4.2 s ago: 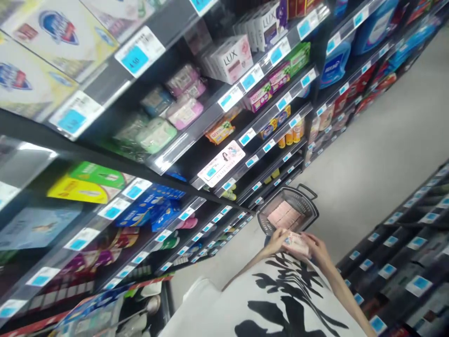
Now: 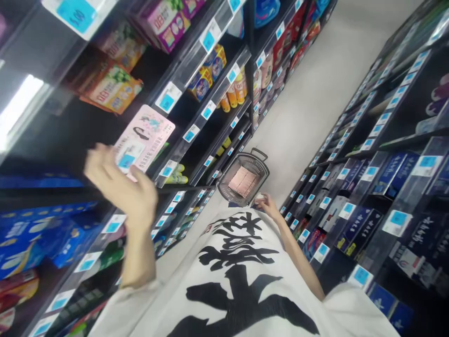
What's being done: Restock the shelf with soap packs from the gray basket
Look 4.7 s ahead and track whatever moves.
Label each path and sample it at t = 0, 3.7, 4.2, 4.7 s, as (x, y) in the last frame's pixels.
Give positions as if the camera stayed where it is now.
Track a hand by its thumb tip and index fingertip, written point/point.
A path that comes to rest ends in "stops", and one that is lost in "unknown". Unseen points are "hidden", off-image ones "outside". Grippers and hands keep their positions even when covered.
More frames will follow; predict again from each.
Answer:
pink soap pack: (259, 201) (262, 191) (236, 212) (198, 244)

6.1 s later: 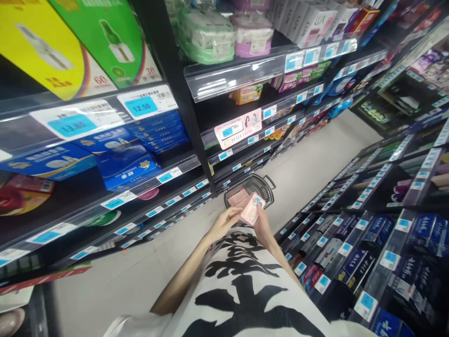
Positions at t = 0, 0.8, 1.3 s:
pink soap pack: (252, 209) (252, 215) (274, 204)
left hand: (239, 214)/(242, 208) (254, 222)/(250, 205) (273, 213)/(272, 202)
right hand: (257, 204)/(251, 202) (259, 213)/(257, 211) (279, 205)/(273, 199)

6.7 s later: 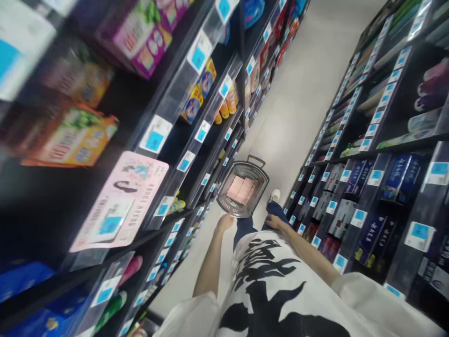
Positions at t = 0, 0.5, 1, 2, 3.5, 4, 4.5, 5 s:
pink soap pack: hidden hidden hidden (249, 181) hidden (241, 206) (229, 227) (227, 223)
left hand: (237, 218)/(236, 216) (233, 232)/(235, 230) (254, 187)/(254, 185) (254, 180)/(248, 176) unknown
right hand: (265, 218)/(267, 219) (280, 226)/(282, 224) (276, 220)/(284, 214) (283, 208)/(292, 203) unknown

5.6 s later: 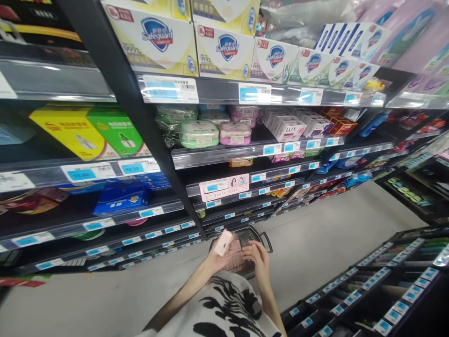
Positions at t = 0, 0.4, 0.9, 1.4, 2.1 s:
pink soap pack: (235, 245) (232, 243) (247, 246) (259, 250) (246, 251)
right hand: (254, 244)/(248, 243) (254, 245)/(245, 245) (250, 253)/(254, 244) (259, 258)/(265, 243) (260, 258)/(255, 250)

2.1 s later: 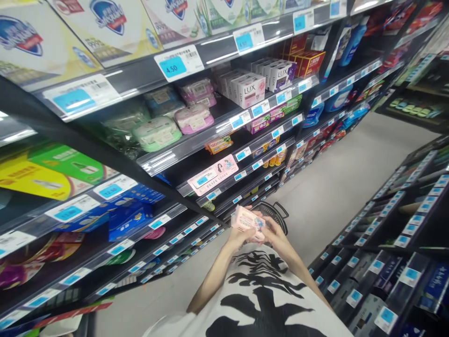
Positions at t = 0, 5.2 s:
left hand: (256, 230)/(251, 208) (269, 234)/(268, 232)
right hand: (263, 225)/(259, 220) (284, 269)/(291, 269)

